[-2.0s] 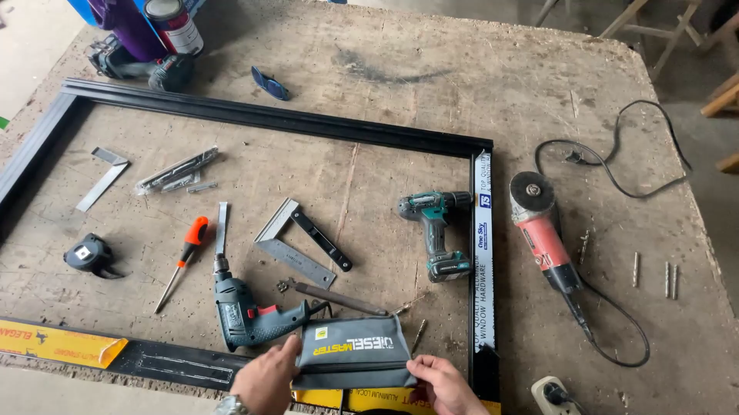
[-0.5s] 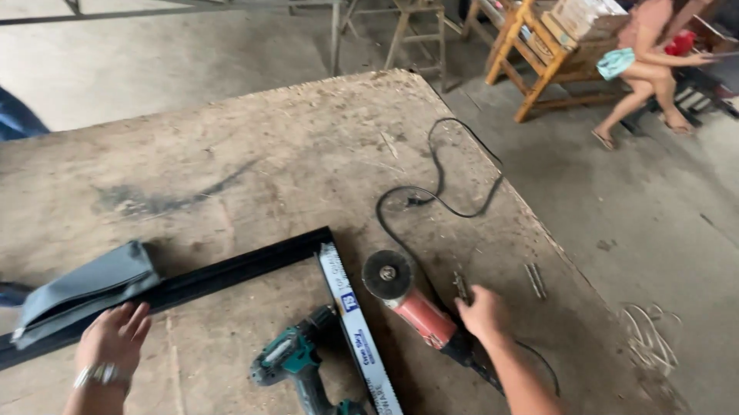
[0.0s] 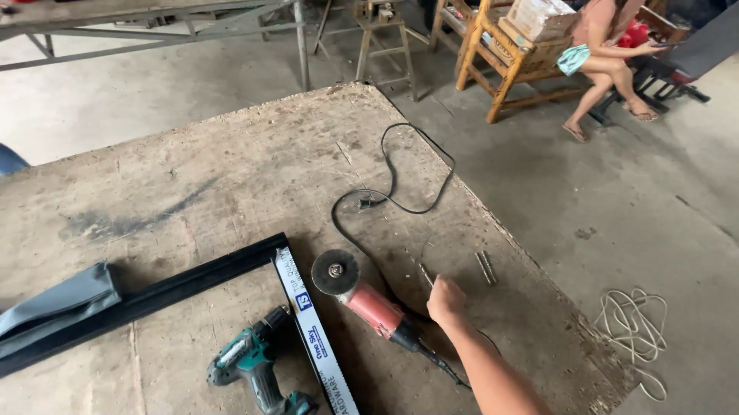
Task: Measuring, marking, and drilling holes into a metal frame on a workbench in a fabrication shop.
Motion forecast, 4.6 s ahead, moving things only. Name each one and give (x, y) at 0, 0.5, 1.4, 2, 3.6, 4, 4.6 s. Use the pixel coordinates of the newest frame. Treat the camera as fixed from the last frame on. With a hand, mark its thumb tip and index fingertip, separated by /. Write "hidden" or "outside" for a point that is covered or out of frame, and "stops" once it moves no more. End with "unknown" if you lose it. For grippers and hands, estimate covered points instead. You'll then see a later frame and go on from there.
thick twist drill bit: (426, 276) (494, 248) (494, 259) stops
right hand: (434, 295)/(440, 285) (498, 258)/(500, 257) (480, 311)/(476, 301) (410, 295)/(409, 291) outside outside outside

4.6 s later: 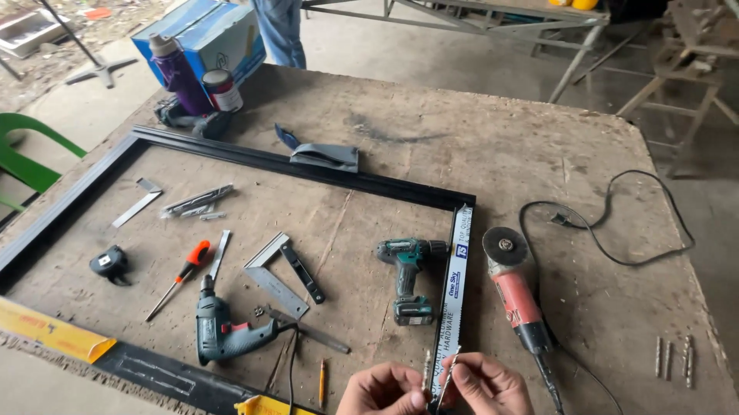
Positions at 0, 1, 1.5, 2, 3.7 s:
slim silver drill bit: (448, 378) (367, 373) (369, 369) (368, 368) (375, 367)
short steel drill bit: (426, 373) (339, 374) (343, 369) (344, 367) hidden
left hand: (424, 396)/(423, 383) (340, 396)/(346, 377) (343, 390)/(350, 374) (344, 388)/(351, 370) unknown
right hand: (453, 369)/(443, 365) (373, 381)/(370, 367) (373, 384)/(372, 363) (373, 376)/(373, 362) (379, 373)/(380, 373)

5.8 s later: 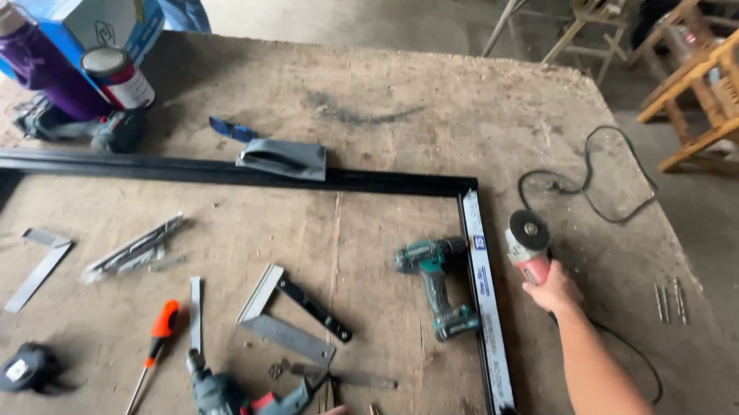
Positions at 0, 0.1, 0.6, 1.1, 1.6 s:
red angle grinder: (536, 263) (534, 264) (540, 268) (543, 267) (512, 291)
right hand: (523, 284)/(547, 271) (521, 283)/(547, 269) (522, 280)/(546, 266) (521, 272)/(548, 260) (326, 380)/(326, 352)

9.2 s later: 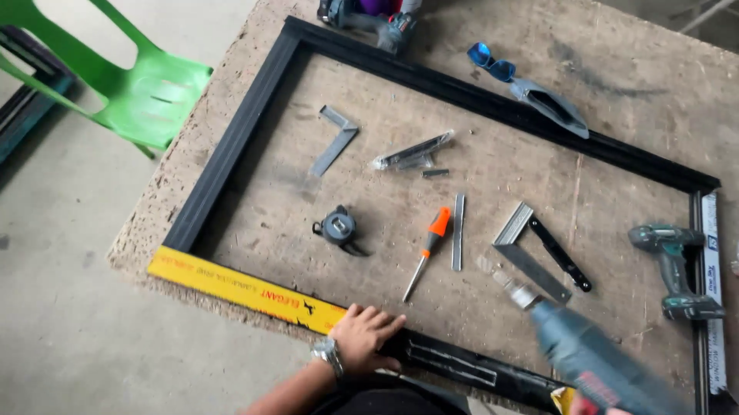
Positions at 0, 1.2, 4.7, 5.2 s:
blue-grey corded drill: (591, 360) (476, 406) hidden (464, 397)
right hand: (543, 408)/(540, 366) outside/(495, 378) unknown

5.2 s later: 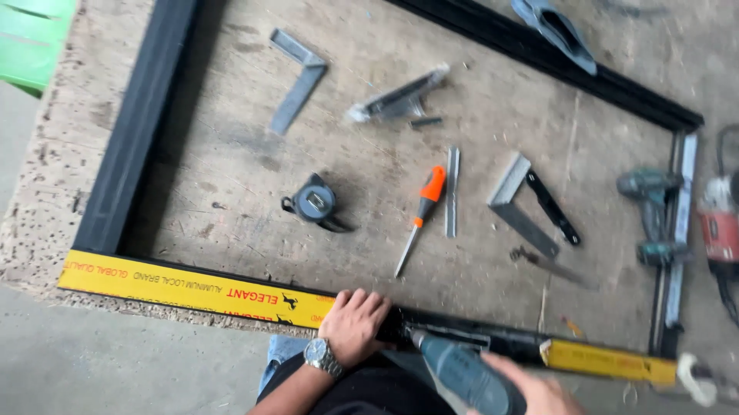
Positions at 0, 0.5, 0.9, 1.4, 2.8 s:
blue-grey corded drill: (468, 376) (496, 378) (485, 378) (484, 381) (476, 386)
short steel drill bit: (405, 326) (430, 325) (421, 326) (417, 329) (411, 332)
right hand: (475, 406)/(481, 346) outside/(517, 365) outside/(514, 363) (505, 411)/(505, 361) outside/(493, 357)

